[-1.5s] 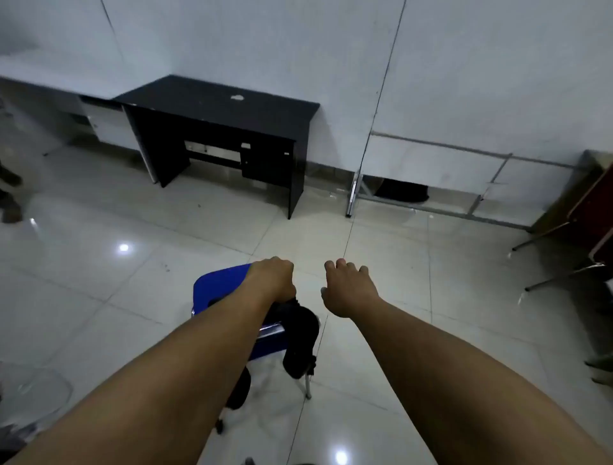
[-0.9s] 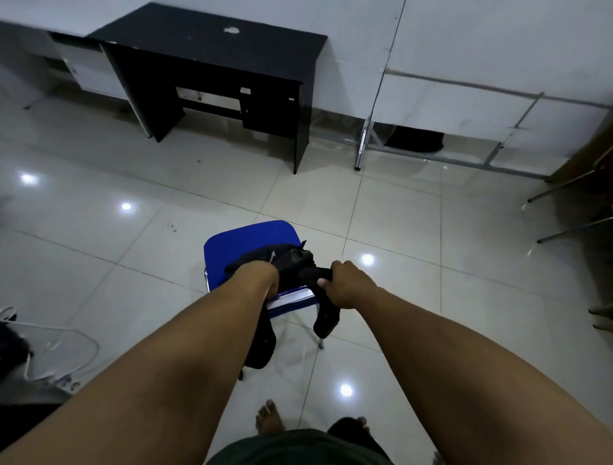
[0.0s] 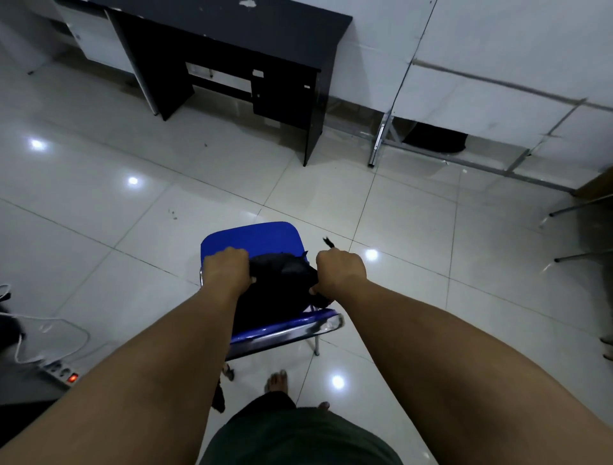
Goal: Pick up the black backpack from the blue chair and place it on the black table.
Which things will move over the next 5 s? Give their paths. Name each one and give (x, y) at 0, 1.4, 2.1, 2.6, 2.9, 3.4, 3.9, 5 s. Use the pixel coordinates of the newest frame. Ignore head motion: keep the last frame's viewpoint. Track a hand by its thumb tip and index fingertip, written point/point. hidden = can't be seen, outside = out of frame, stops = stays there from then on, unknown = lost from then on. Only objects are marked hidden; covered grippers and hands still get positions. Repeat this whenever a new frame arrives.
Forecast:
black backpack: (278, 286) (275, 237) (297, 262) (384, 221) (416, 181) (407, 138) (406, 61) outside
left hand: (250, 277)/(239, 266) (254, 212)/(249, 211) (284, 178)/(283, 180) (369, 142)/(365, 148) (404, 115)/(400, 120) (373, 122)/(376, 95) (383, 26)/(385, 22) outside
right hand: (316, 286)/(325, 270) (233, 307)/(235, 314) (273, 230)/(272, 242) (359, 183)/(379, 183) (418, 148)/(420, 147) (427, 107)/(415, 103) (426, 40)/(419, 35) outside

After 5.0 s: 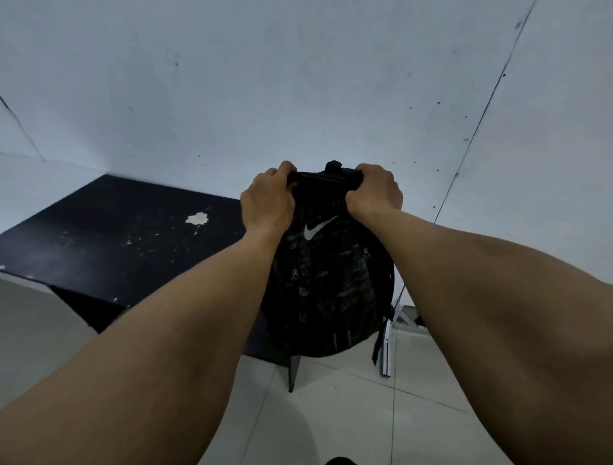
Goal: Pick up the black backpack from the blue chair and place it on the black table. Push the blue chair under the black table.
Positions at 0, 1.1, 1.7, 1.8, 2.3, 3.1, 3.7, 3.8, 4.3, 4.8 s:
black backpack: (324, 270) (317, 214) (307, 218) (309, 218) (310, 220) (311, 226) (310, 218) (310, 218) (296, 211) (296, 211)
left hand: (280, 183)/(289, 171) (283, 117)/(285, 104) (278, 130)/(273, 122) (281, 128)/(276, 122) (289, 127)/(288, 119) (292, 139)/(292, 139) (292, 145)/(291, 144) (292, 148)/(291, 147) (282, 217)/(283, 221) (294, 358)/(288, 360)
right hand: (360, 198)/(352, 187) (340, 140)/(335, 134) (310, 151)/(307, 148) (312, 148)/(310, 146) (320, 142)/(316, 139) (330, 146)/(335, 143) (319, 147)/(321, 145) (316, 151)/(318, 152) (285, 230)/(291, 233) (308, 357)/(316, 358)

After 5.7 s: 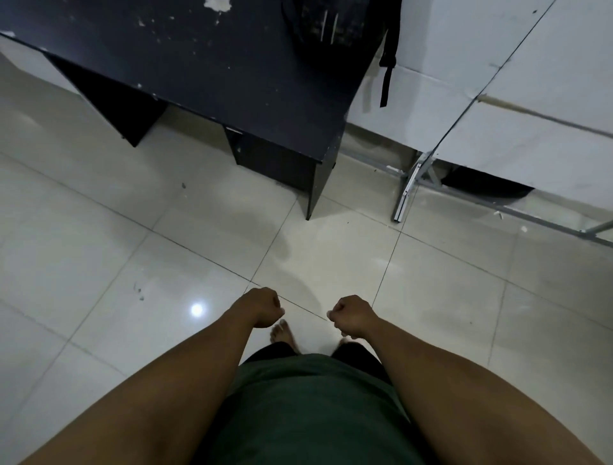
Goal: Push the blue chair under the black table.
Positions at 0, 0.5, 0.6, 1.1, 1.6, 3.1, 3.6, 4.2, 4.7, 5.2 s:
blue chair with metal frame: hidden (197, 446) (197, 446) (197, 446) (197, 446) (197, 446) (223, 453) (225, 445) (230, 440) (226, 428)
left hand: (284, 308)/(276, 304) (330, 399)/(319, 388) (342, 425)/(330, 414) outside outside outside outside outside outside outside
right hand: (328, 313)/(334, 319) (378, 394)/(384, 396) (390, 417)/(398, 422) outside outside outside outside outside outside outside

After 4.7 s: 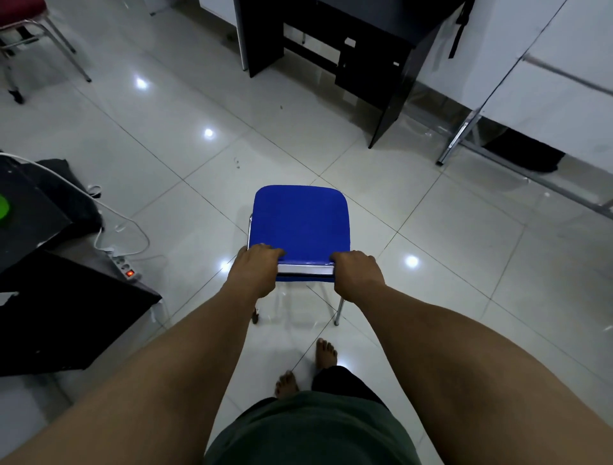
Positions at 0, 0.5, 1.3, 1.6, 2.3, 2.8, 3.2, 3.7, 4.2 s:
blue chair with metal frame: (300, 240) (299, 231) (296, 220) (292, 211) (272, 186) (266, 173) (258, 159) (250, 144) (241, 128)
left hand: (269, 277)/(282, 252) (274, 252)/(281, 234) (285, 229)/(294, 212) (280, 214)/(290, 199) (257, 168)/(262, 157) (242, 141)/(248, 131) (236, 114)/(239, 105) (223, 91)/(227, 84) (192, 65)/(201, 61)
right hand: (337, 283)/(331, 268) (345, 253)/(332, 243) (351, 225)/(339, 217) (345, 207)/(332, 199) (313, 160)/(302, 155) (298, 134)/(287, 132) (286, 107)/(277, 106) (273, 87)/(264, 86) (244, 68)/(237, 66)

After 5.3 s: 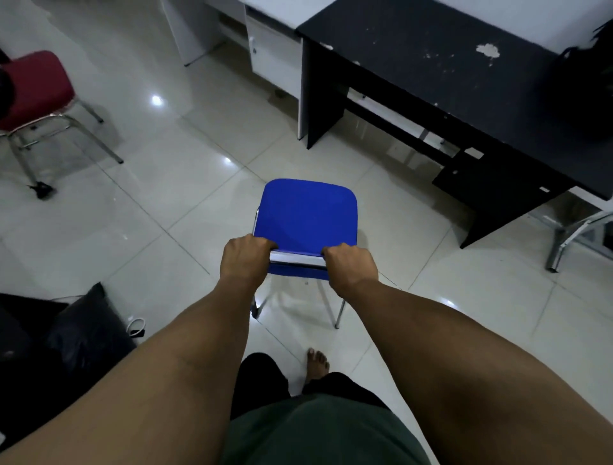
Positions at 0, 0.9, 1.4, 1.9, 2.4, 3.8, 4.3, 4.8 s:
blue chair with metal frame: (306, 231) (269, 201) (266, 175) (258, 157) (258, 146) (331, 94) (347, 76) (355, 63)
left hand: (258, 257)/(273, 247) (223, 213)/(241, 208) (215, 181)/(229, 175) (212, 164)/(229, 164) (222, 155)/(238, 158) (300, 105)/(314, 100) (320, 86)/(332, 82) (333, 72)/(343, 71)
right hand: (339, 266)/(328, 256) (290, 248)/(283, 238) (267, 214)/(264, 206) (267, 200)/(264, 192) (270, 194)/(271, 184) (344, 131)/(342, 122) (363, 109)/(361, 103) (368, 95)/(369, 86)

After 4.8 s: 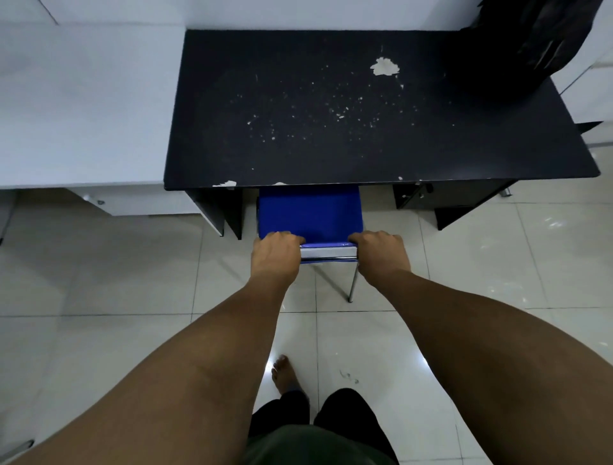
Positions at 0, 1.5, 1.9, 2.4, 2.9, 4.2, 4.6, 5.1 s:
blue chair with metal frame: (310, 224) (322, 189) (340, 187) (335, 187) (328, 187) (328, 200) (323, 202) (304, 217)
left hand: (293, 256)/(301, 241) (290, 202)/(300, 186) (311, 199)/(318, 185) (310, 199)/(316, 183) (299, 202)/(307, 180) (288, 210)/(308, 189) (286, 208)/(290, 189) (264, 225)/(262, 213)
right hand: (361, 258)/(351, 243) (362, 201)/(349, 191) (373, 193)/(365, 182) (373, 194)/(363, 186) (365, 200)/(356, 191) (362, 206)/(351, 196) (359, 203)/(352, 192) (344, 216)/(344, 203)

